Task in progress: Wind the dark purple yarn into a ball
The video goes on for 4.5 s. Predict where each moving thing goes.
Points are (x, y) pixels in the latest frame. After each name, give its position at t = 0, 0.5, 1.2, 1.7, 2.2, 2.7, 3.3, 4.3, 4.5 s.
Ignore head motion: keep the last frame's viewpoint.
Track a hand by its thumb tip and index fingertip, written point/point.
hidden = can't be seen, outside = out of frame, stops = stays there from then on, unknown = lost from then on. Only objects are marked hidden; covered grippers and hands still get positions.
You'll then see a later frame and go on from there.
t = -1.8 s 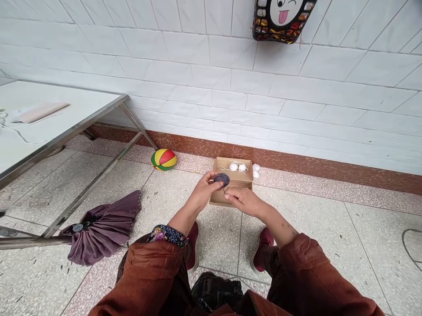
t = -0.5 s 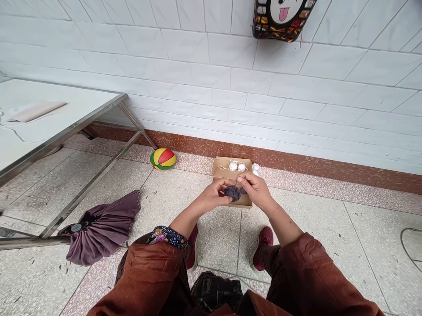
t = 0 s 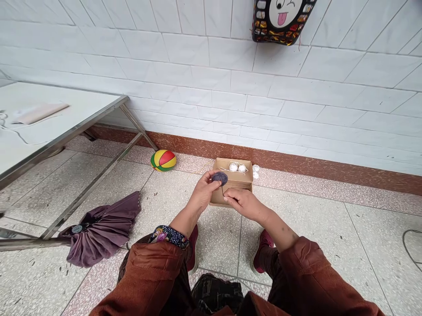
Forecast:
dark purple yarn ball: (220, 179) (236, 197) (236, 191) (231, 184) (238, 193) (239, 174) (242, 234) (239, 232) (226, 223)
left hand: (222, 183)/(220, 173) (235, 199)/(239, 181) (236, 190)/(238, 178) (231, 186)/(233, 174) (240, 198)/(242, 179) (238, 175)/(240, 168) (243, 241)/(243, 208) (239, 251)/(238, 214) (229, 233)/(226, 212)
right hand: (225, 197)/(225, 203) (242, 179)/(241, 184) (240, 180)/(240, 186) (238, 182)/(238, 187) (247, 184)/(245, 188) (248, 187)/(246, 191) (243, 208)/(240, 211) (241, 212)/(238, 216) (234, 238)/(231, 240)

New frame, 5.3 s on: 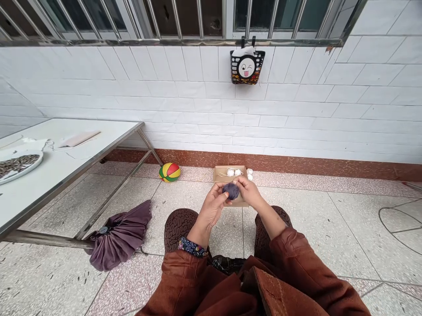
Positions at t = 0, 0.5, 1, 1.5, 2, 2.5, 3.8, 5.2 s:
dark purple yarn ball: (231, 190) (224, 192) (226, 193) (230, 194) (229, 195) (234, 205) (226, 200) (227, 205)
left hand: (229, 193)/(227, 186) (228, 195)/(224, 188) (225, 193)/(224, 189) (231, 195)/(230, 190) (227, 194)/(227, 189) (236, 207)/(234, 201) (225, 204)/(223, 191) (230, 212)/(224, 194)
right hand: (233, 181)/(233, 187) (228, 199)/(226, 203) (232, 199)/(231, 203) (235, 202)/(234, 207) (235, 202)/(233, 206) (235, 205)/(236, 207) (231, 211)/(229, 216) (234, 210)/(231, 214)

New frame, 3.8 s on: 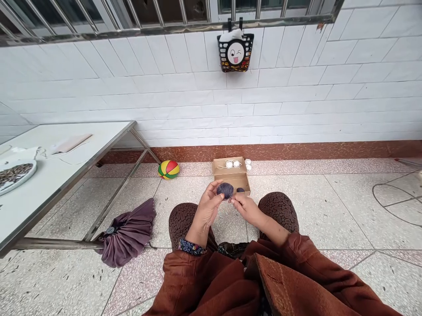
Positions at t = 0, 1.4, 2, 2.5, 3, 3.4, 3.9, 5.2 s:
dark purple yarn ball: (226, 190) (227, 195) (222, 190) (237, 203) (224, 193) (236, 204) (228, 196) (240, 205)
left hand: (225, 194)/(222, 182) (230, 201)/(223, 185) (223, 192)/(214, 181) (237, 211)/(232, 184) (228, 198)/(221, 184) (236, 212)/(234, 187) (232, 201)/(229, 191) (238, 211)/(239, 190)
right hand: (232, 200)/(230, 205) (234, 199)/(231, 202) (228, 212)/(228, 215) (234, 186)/(234, 190) (233, 209)/(232, 212) (236, 191)/(236, 196) (236, 203)/(234, 206) (239, 192)/(239, 196)

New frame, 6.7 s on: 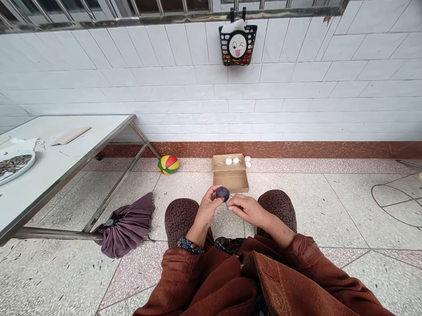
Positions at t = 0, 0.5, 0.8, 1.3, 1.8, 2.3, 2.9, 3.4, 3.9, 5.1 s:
dark purple yarn ball: (222, 194) (232, 202) (217, 189) (232, 205) (220, 192) (232, 203) (218, 193) (217, 190) (221, 194) (229, 201)
left hand: (225, 198)/(222, 187) (231, 208)/(234, 190) (216, 193)/(217, 184) (228, 212)/(231, 186) (223, 197)/(220, 186) (229, 210)/(232, 189) (222, 197)/(218, 188) (216, 192)/(216, 183) (222, 196)/(220, 188) (230, 205)/(231, 193)
right hand: (230, 207)/(227, 209) (236, 195)/(235, 199) (231, 205)/(232, 209) (235, 190)/(235, 195) (226, 213)/(226, 216) (234, 191)/(232, 195) (227, 211)/(226, 214) (226, 193)/(227, 199) (224, 199)/(222, 203) (229, 186)/(228, 190)

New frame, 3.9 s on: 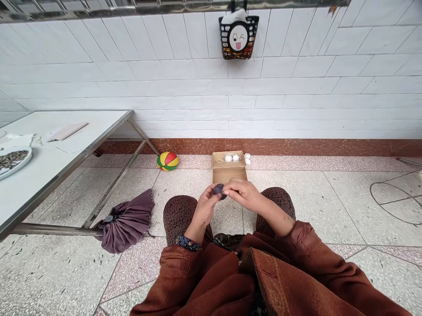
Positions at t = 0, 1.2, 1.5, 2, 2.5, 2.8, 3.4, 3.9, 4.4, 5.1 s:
dark purple yarn ball: (220, 191) (229, 198) (223, 190) (212, 184) (223, 193) (220, 190) (221, 192) (217, 191) (217, 194) (210, 187)
left hand: (221, 193)/(219, 185) (229, 203)/(230, 190) (222, 194)/(224, 182) (212, 187)/(212, 184) (227, 197)/(225, 187) (219, 193)/(219, 182) (225, 197)/(221, 188) (216, 195)/(215, 187) (221, 198)/(219, 190) (211, 189)/(210, 182)
right hand: (223, 197)/(221, 200) (228, 183)/(227, 187) (231, 186)/(230, 190) (226, 200)/(225, 205) (226, 182)/(225, 186) (226, 187)/(225, 191) (224, 204)/(222, 206) (227, 197)/(226, 201) (221, 199)/(220, 202) (224, 203)/(222, 206)

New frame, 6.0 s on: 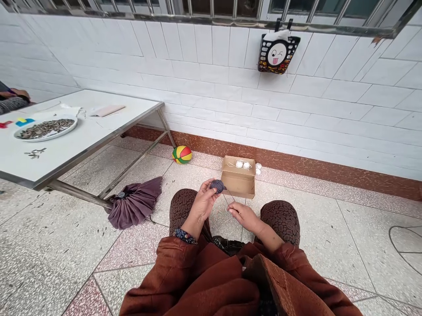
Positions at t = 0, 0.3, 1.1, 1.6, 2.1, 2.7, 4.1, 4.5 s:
dark purple yarn ball: (216, 186) (227, 196) (219, 188) (240, 207) (224, 190) (230, 192) (229, 194) (235, 201)
left hand: (217, 189)/(214, 180) (229, 203)/(226, 186) (221, 193)/(215, 180) (239, 215)/(240, 191) (227, 194)/(219, 179) (231, 198)/(227, 180) (231, 202)/(232, 187) (235, 207)/(240, 189)
right hand: (229, 210)/(227, 212) (231, 208)/(229, 209) (225, 220)/(226, 224) (242, 194)/(240, 198) (228, 218)/(228, 222) (236, 204)/(233, 208) (239, 199)/(235, 202) (238, 198)/(237, 203)

